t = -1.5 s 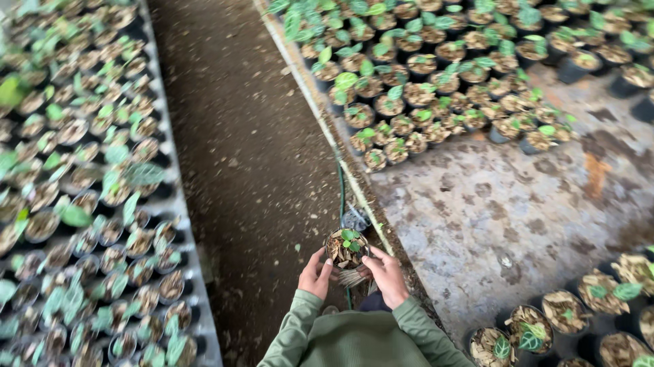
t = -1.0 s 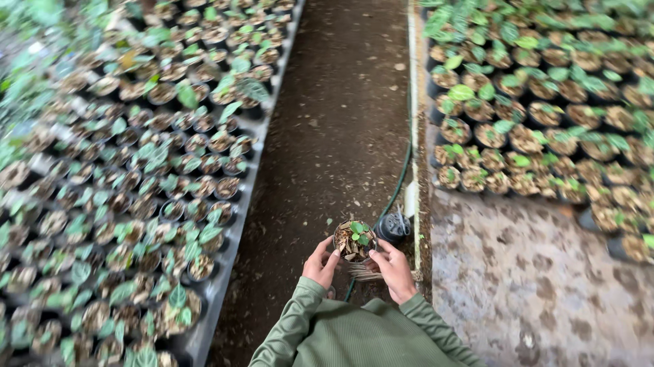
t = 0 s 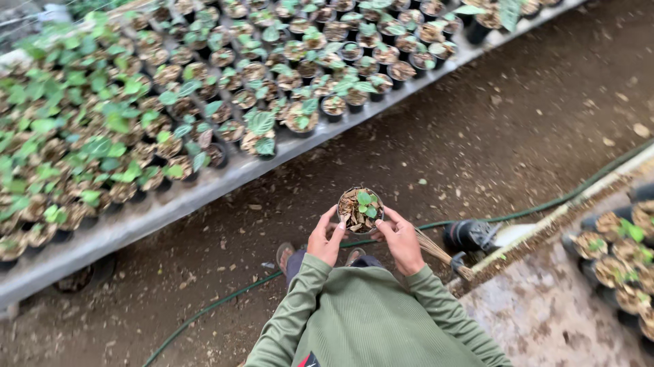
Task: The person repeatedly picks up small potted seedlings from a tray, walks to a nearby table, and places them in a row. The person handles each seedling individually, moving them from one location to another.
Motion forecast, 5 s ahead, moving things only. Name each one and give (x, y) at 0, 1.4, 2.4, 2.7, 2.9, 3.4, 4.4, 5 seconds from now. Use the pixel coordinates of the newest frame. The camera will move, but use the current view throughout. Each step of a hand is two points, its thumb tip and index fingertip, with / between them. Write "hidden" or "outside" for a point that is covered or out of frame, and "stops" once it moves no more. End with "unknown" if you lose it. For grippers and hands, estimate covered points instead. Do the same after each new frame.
small black pot with a small-leaved seedling: (360, 210) outside outside outside outside outside outside outside
left hand: (343, 225)/(336, 205) (47, 319)/(38, 317) outside outside outside outside outside outside
right hand: (378, 222)/(380, 206) (49, 279)/(47, 271) outside outside outside outside outside outside

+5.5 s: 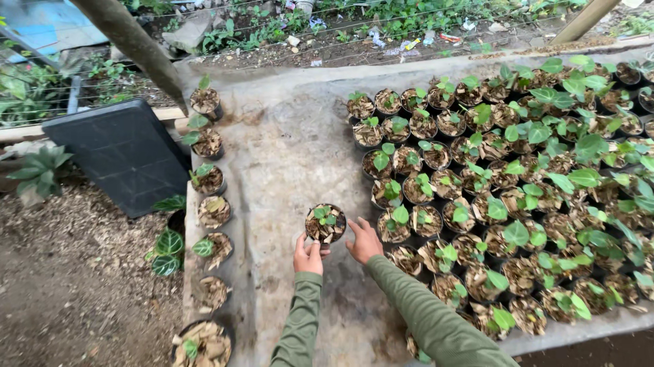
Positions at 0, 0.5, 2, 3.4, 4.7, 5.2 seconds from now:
small black pot with a small-leaved seedling: (325, 223) (333, 164) (331, 102) (331, 102) hidden hidden
left hand: (316, 243)/(309, 232) (327, 187)/(321, 180) (333, 159)/(328, 154) (481, 308)/(477, 314) outside outside
right hand: (348, 244)/(351, 221) (345, 226)/(346, 197) (345, 226)/(344, 197) (516, 342)/(499, 334) outside outside

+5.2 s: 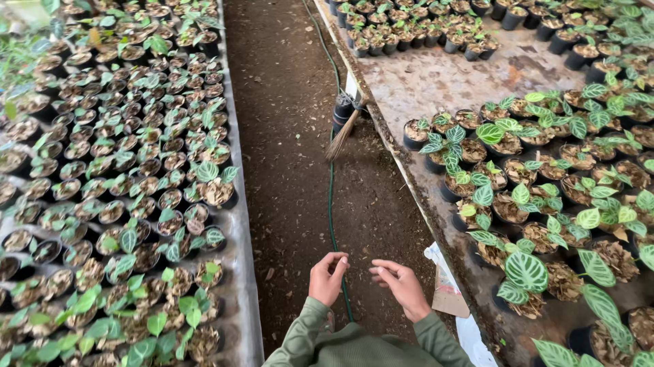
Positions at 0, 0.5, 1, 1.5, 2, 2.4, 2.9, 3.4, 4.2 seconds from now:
small black pot with a two-leaf seedling and heaped wood chips: (455, 41) (455, 41) (455, 41) (455, 41) (455, 41) (455, 41) (455, 41) (455, 41) (447, 3)
left hand: (344, 259)/(345, 257) (349, 219)/(350, 219) (376, 155)/(376, 156) (356, 123)/(356, 125) (332, 69)/(332, 72) (350, 69)/(350, 72) (352, 62)/(352, 66) (376, 59)/(376, 62) (393, 79)/(390, 83)
right hand: (381, 269)/(374, 262) (385, 230)/(378, 226) (404, 162)/(397, 160) (371, 129)/(365, 130) (356, 75)/(352, 76) (373, 82)/(370, 83) (388, 72)/(386, 74) (416, 67)/(415, 69) (442, 39)/(448, 48)

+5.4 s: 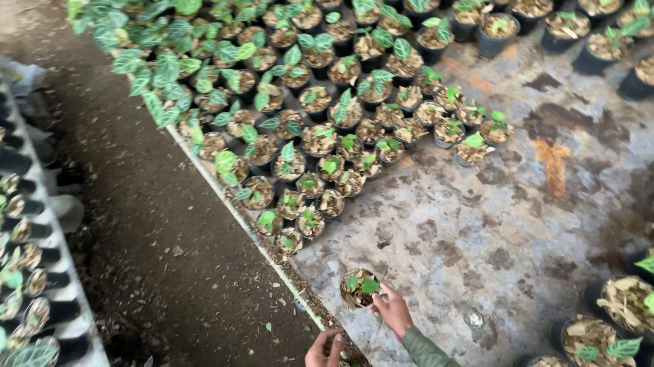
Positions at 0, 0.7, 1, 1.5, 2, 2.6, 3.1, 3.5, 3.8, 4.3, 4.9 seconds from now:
small black pot with a two-leaf seedling and heaped wood chips: (359, 288) outside outside outside outside outside outside hidden hidden hidden hidden
left hand: (339, 335)/(339, 331) outside outside outside outside outside outside outside outside outside outside
right hand: (374, 297)/(380, 282) (268, 365)/(272, 334) outside outside outside outside outside outside outside outside unknown

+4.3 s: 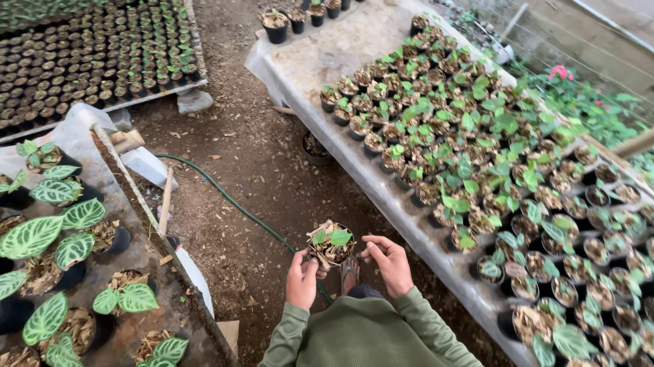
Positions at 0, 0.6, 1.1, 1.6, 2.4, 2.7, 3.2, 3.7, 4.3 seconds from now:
small black pot with a two-leaf seedling and heaped wood chips: (331, 244) (315, 162) (301, 127) (273, 84) (277, 44) (296, 23) (335, 27) (345, 19) outside
left hand: (314, 260)/(313, 250) (304, 186)/(303, 179) (291, 151)/(291, 146) (261, 105)/(264, 103) (266, 64)/(270, 63) (284, 41)/(286, 43) (323, 42)/(326, 43) (334, 32)/(338, 33) (305, 14)/(310, 17)
right hand: (369, 246)/(363, 241) (350, 162)/(345, 161) (336, 136)/(334, 141) (301, 103)/(299, 100) (304, 55)/(303, 55) (319, 32)/(318, 31) (360, 43)/(359, 44) (364, 47)/(365, 48) (316, 23)/(311, 27)

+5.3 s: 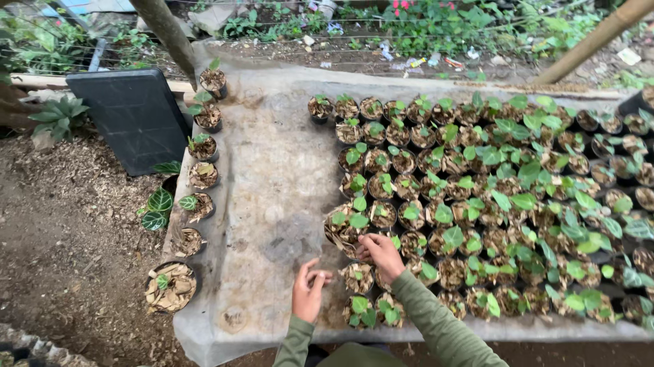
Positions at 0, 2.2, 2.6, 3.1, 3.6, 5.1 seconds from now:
small black pot with a two-leaf seedling and heaped wood chips: (347, 226) (320, 129) (320, 129) (320, 129) (320, 129) hidden
left hand: (321, 274)/(318, 261) (296, 287)/(291, 286) (292, 286)/(288, 281) (286, 295)/(288, 284) (322, 305)/(327, 299) outside
right hand: (362, 237)/(359, 246) (330, 164)/(325, 166) (343, 251)/(338, 252) (354, 271)/(346, 268) (440, 303)/(435, 296) outside

